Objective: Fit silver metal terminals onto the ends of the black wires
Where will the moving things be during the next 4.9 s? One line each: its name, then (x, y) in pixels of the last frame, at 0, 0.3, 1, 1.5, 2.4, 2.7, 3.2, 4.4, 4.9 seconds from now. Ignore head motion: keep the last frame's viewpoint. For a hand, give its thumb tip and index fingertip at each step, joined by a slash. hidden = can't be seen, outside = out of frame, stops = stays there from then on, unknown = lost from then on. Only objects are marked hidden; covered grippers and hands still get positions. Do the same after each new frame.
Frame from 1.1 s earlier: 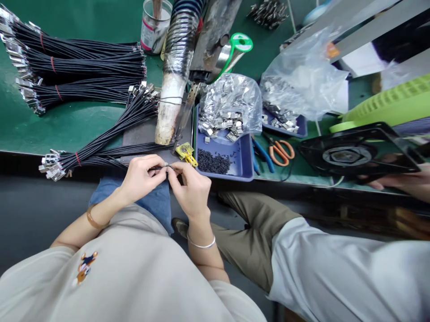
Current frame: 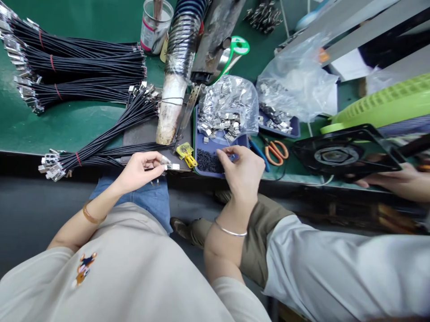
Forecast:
small silver metal connector: (165, 162) (165, 159) (166, 164) (166, 164) (173, 156) (172, 155) (173, 159) (161, 214) (154, 214)
left hand: (168, 170)/(167, 169) (167, 166)/(167, 167) (170, 167)/(164, 169) (169, 168)/(166, 169) (172, 157)/(172, 159) (173, 156)/(173, 159) (173, 160)/(172, 163) (163, 219)/(163, 218) (157, 218)/(155, 220)
right hand: (217, 149)/(220, 157) (215, 150)/(218, 154) (178, 161)/(175, 171) (172, 162)/(175, 176) (179, 160)/(181, 165) (178, 157)/(180, 162) (177, 162)/(178, 166) unknown

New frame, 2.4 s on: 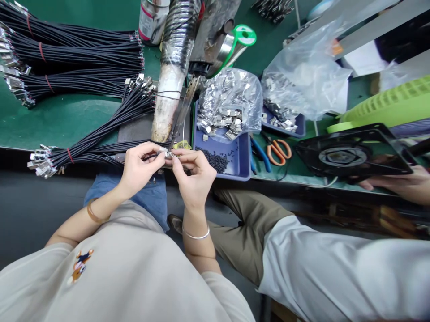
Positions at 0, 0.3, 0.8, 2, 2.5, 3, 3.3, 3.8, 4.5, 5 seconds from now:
small silver metal connector: (167, 155) (167, 153) (167, 158) (156, 213) (149, 213) (157, 216) hidden hidden hidden hidden
smartphone: hidden hidden hidden hidden hidden hidden (210, 196) (198, 208) (197, 227) (193, 218)
left hand: (167, 155)/(167, 157) (167, 154)/(167, 157) (167, 159)/(166, 162) (157, 218)/(158, 217) (151, 217)/(150, 218) (158, 220)/(157, 221) (184, 219)/(180, 210) (194, 193)/(216, 206) (180, 184)/(225, 226) (179, 180)/(220, 214)

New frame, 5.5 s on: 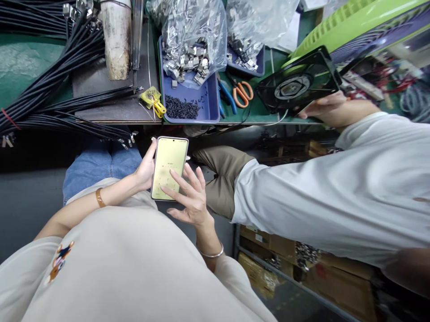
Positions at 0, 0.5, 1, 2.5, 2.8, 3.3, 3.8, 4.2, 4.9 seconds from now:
smartphone: (169, 168) (168, 168) (167, 167) (177, 164) (192, 154) (197, 154) (196, 156) (195, 158) (192, 158)
left hand: (151, 140)/(187, 154) (150, 138)/(186, 152) (149, 139)/(187, 157) (162, 136)/(194, 157) (180, 128)/(207, 145) (187, 127)/(212, 145) (186, 129)/(212, 148) (184, 130)/(211, 149) (180, 131)/(207, 150)
right hand: (159, 210)/(159, 189) (162, 210)/(160, 187) (192, 209)/(181, 185) (189, 190)/(187, 176) (187, 186)/(195, 171) (193, 183)/(199, 170) (191, 185)/(196, 173) (191, 186)/(198, 173) (195, 186)/(191, 179)

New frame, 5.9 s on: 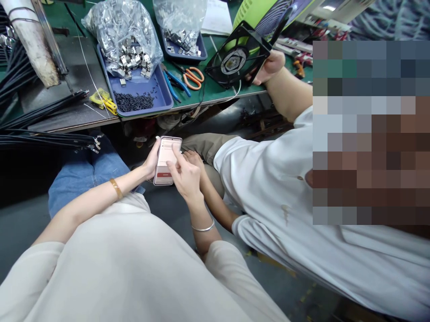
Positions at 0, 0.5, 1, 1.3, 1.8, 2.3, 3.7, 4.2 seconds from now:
smartphone: (167, 160) (165, 159) (163, 158) (164, 159) (163, 160) (161, 160) (156, 176) (157, 155)
left hand: (157, 139)/(180, 146) (153, 134)/(181, 146) (149, 134)/(179, 148) (148, 135)/(178, 145) (147, 136)/(179, 150) (146, 136)/(177, 150) (158, 153)/(169, 171) (164, 171)/(164, 146)
right hand: (169, 160)/(171, 147) (174, 173)/(174, 163) (185, 170)/(185, 159) (171, 171)/(173, 161) (181, 175)/(178, 168) (165, 188)/(160, 182) (187, 185)/(184, 176) (141, 160)/(163, 141)

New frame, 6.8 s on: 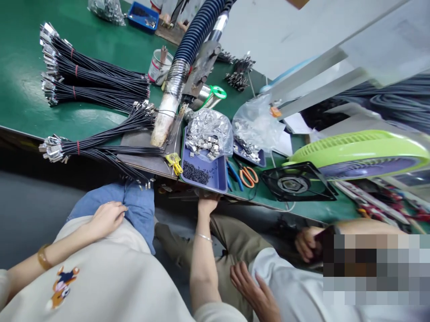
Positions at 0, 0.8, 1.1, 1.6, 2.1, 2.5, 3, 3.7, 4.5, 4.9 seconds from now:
small silver metal connector: hidden hidden hidden hidden hidden (149, 193) (158, 161) (160, 169) (161, 167) (162, 163)
left hand: (120, 211)/(128, 211) (131, 196)/(137, 175) (123, 207)/(131, 197) (142, 146)/(141, 150) (145, 175)/(146, 178) (152, 194)/(148, 197) (163, 167)/(159, 166) (165, 175)/(157, 178) (164, 172)/(161, 173) (165, 167)/(161, 168)
right hand: (216, 230)/(218, 219) (166, 206)/(164, 200) (169, 186)/(176, 177) (181, 174)/(178, 177) (198, 157)/(198, 160) (196, 158)/(198, 162) (169, 167)/(167, 169) (165, 172)/(161, 172) (172, 169)/(169, 169) (166, 170)/(167, 169)

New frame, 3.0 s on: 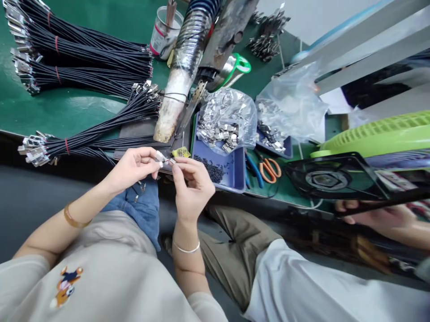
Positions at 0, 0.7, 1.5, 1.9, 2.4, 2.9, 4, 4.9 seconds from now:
small silver metal connector: (162, 159) (164, 169) (165, 167) (166, 163) (165, 161) (168, 156) (171, 158) (170, 155)
left hand: (168, 168)/(164, 165) (171, 177)/(161, 179) (169, 174)/(166, 174) (170, 167)/(166, 167) (168, 165)/(165, 168) (170, 157)/(167, 162) stops
right hand: (175, 167)/(173, 168) (170, 172)/(165, 172) (179, 168)/(175, 168) (172, 170)/(172, 170) (181, 170)/(180, 170) (172, 163)/(171, 167) stops

